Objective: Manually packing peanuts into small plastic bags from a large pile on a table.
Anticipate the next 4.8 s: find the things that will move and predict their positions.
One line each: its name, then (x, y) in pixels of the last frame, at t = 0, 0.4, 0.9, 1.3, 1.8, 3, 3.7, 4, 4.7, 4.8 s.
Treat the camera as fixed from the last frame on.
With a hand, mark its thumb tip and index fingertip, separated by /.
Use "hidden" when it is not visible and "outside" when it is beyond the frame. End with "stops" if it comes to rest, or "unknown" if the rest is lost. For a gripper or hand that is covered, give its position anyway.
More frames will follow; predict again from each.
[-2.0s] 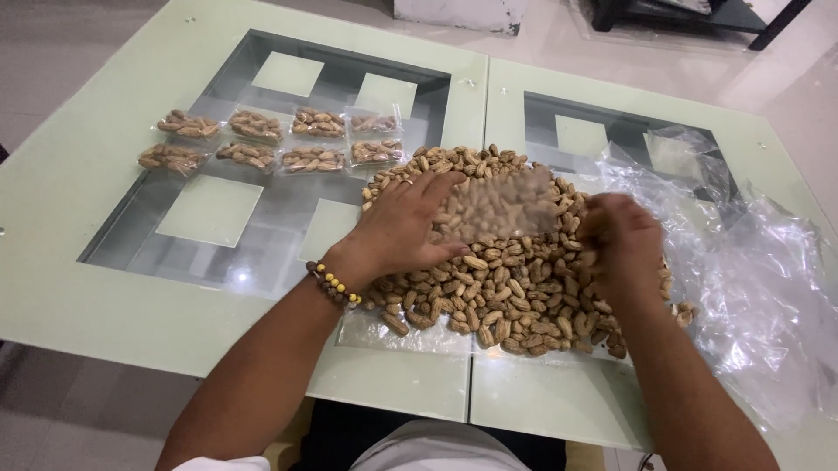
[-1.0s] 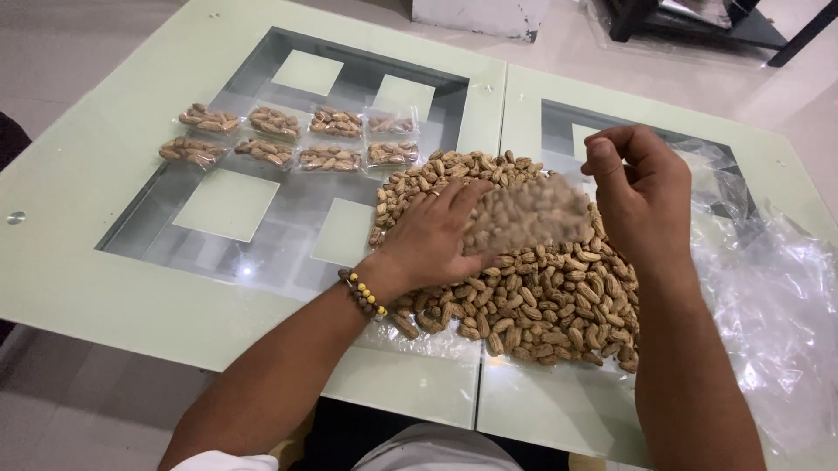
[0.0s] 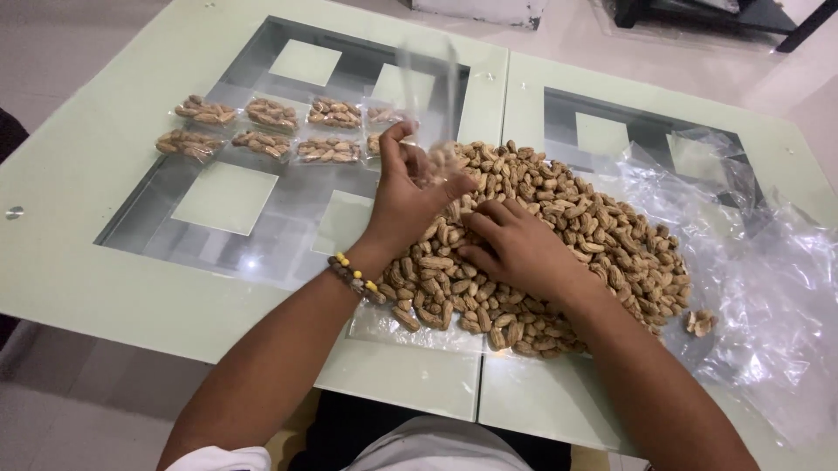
small clear plastic bag: (432, 137) (460, 168) (495, 180) (513, 190) (479, 180) (509, 201) (493, 186) (502, 190) (498, 190) (485, 189)
handful of peanuts: hidden hidden (572, 188) (613, 166) hidden hidden hidden hidden hidden hidden
left hand: (472, 184)/(413, 128) (489, 225)/(432, 130) (504, 245)/(464, 146) (510, 263)/(481, 170) (514, 246)/(456, 144) (507, 246)/(517, 209) (494, 198)/(504, 196) (498, 200)/(497, 191) (492, 208)/(493, 195) (485, 201)/(488, 195)
right hand: (462, 252)/(467, 228) (483, 226)/(478, 214) (587, 146)/(569, 148) (556, 162)/(567, 137) (531, 196)/(524, 201) (533, 210)/(527, 205) (506, 208)/(502, 204) (510, 194)/(514, 193) (531, 173)/(515, 200) (531, 180)/(510, 195)

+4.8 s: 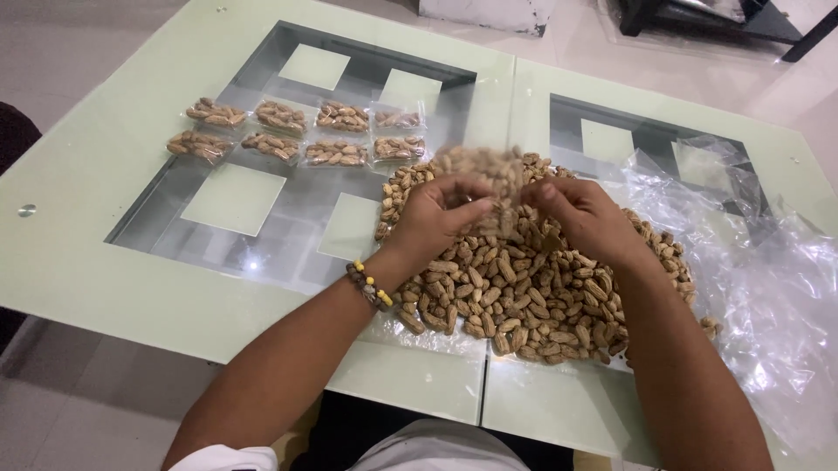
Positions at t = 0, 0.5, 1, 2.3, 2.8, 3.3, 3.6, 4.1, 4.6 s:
small clear plastic bag: (491, 194) (497, 193) (506, 208) (504, 193) (498, 199) (499, 200) (501, 200) (490, 187) (153, 192)
left hand: (491, 205)/(494, 199) (499, 211)/(499, 206) (490, 204)/(504, 193) (489, 194)/(486, 173) (488, 196)/(492, 184) (490, 209)/(493, 193) (493, 217)/(493, 202) (459, 182)/(466, 170) (135, 172)/(137, 167)
right hand: (537, 185)/(515, 200) (503, 216)/(501, 217) (517, 210)/(514, 201) (511, 204)/(508, 195) (507, 210)/(502, 194) (511, 210)/(504, 202) (499, 221)/(498, 216) (522, 195)/(516, 177) (527, 204)/(521, 177)

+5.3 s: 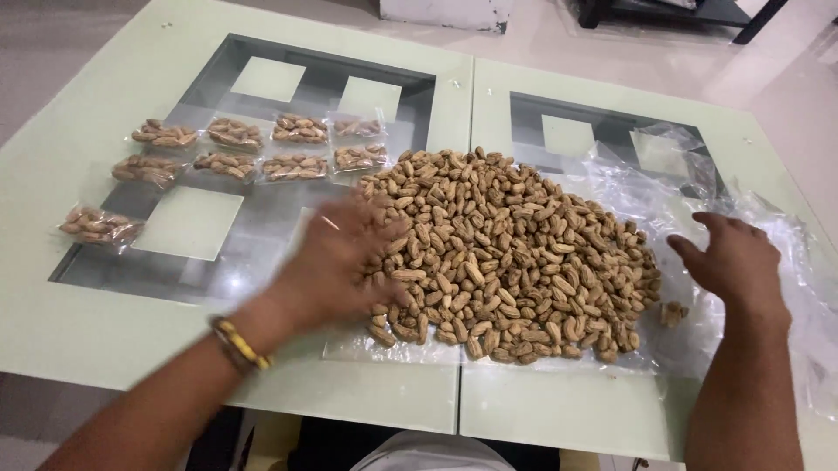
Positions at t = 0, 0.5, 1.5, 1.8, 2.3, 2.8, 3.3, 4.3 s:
small clear plastic bag: hidden (617, 200) (554, 224) (562, 241) (564, 257) (529, 269) (557, 295) (473, 191)
left hand: (400, 283)/(397, 225) (479, 345)/(497, 288) (535, 285)/(512, 160) (552, 319)/(534, 189) (506, 277)/(520, 215) (475, 229)/(499, 229) (528, 339)/(553, 246) (464, 245)/(437, 161)
right hand: (670, 234)/(696, 212) (634, 207)/(638, 200) (618, 247)/(639, 226) (612, 258)/(631, 260) (619, 233)/(638, 205) (564, 264)/(544, 251) (543, 283)/(536, 263) (488, 287)/(487, 240)

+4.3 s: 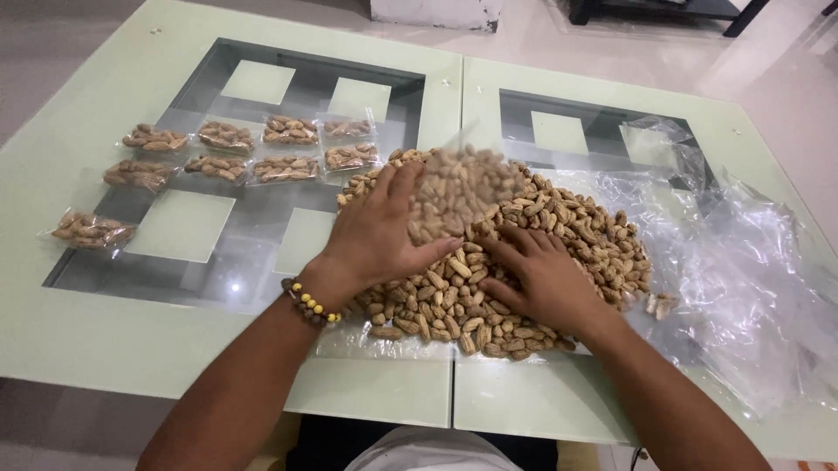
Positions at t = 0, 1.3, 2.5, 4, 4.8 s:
small clear plastic bag: (461, 190) (494, 217) (460, 191) (432, 183) (524, 262)
left hand: (454, 244)/(424, 162) (475, 278)/(460, 193) (487, 252)/(443, 191) (442, 214)/(441, 173) (482, 267)/(495, 268)
right hand: (480, 286)/(479, 238) (544, 165)/(531, 165) (552, 159)/(536, 157) (471, 272)/(467, 257) (588, 164)/(566, 161)

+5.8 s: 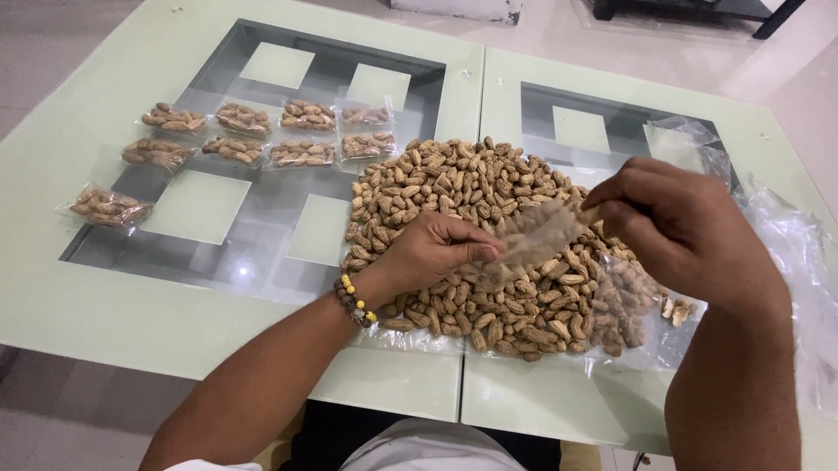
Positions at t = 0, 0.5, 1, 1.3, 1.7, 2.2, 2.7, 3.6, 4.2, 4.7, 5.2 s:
small clear plastic bag: (530, 242) (538, 242) (541, 245) (541, 238) (540, 238) (475, 195) (488, 216) (489, 204) (487, 213) (476, 223) (493, 201)
handful of peanuts: (589, 215) (607, 207) (625, 200) (635, 195) (598, 209) hidden hidden hidden hidden hidden hidden
left hand: (495, 257)/(501, 248) (495, 259)/(504, 251) (495, 259)/(507, 247) (494, 259)/(506, 242) (493, 255)/(504, 238) (443, 191)/(452, 173) (496, 231)/(503, 225) (473, 212)/(482, 210) (459, 210)/(478, 202) (446, 201)/(459, 201) (471, 204)/(472, 198)
right hand: (612, 205)/(586, 211) (586, 245)/(600, 255) (594, 246)/(591, 248) (612, 210)/(619, 196) (593, 220)/(592, 206) (572, 180)/(558, 163) (518, 203)/(509, 202) (497, 225)/(495, 219) (507, 221)/(507, 211) (497, 242)/(490, 211) (503, 212)/(503, 194)

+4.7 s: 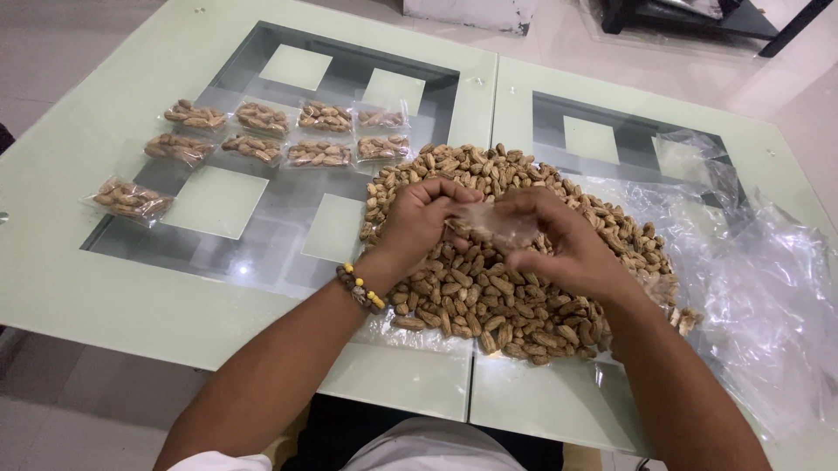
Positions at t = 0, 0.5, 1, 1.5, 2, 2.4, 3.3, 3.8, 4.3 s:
small clear plastic bag: (492, 225) (509, 204) (487, 196) (245, 209) (241, 218) stops
small clear plastic bag: (659, 290) (659, 290) (659, 290) (659, 290) (626, 312) (736, 173) (475, 290) (470, 294) (469, 297)
left hand: (459, 204)/(472, 204) (485, 207)/(484, 202) (467, 196)/(470, 181) (240, 182)/(235, 163) (439, 291)/(442, 245) (570, 263)/(561, 217) (518, 245)/(499, 246) (525, 252)/(523, 238) (521, 245)/(534, 214)
right hand: (509, 246)/(502, 215) (516, 216)/(516, 199) (527, 220)/(519, 204) (671, 203)/(666, 181) (633, 288)/(628, 269) (788, 171)/(784, 193) (540, 255)/(541, 237) (514, 271)/(518, 278) (570, 276)/(513, 291)

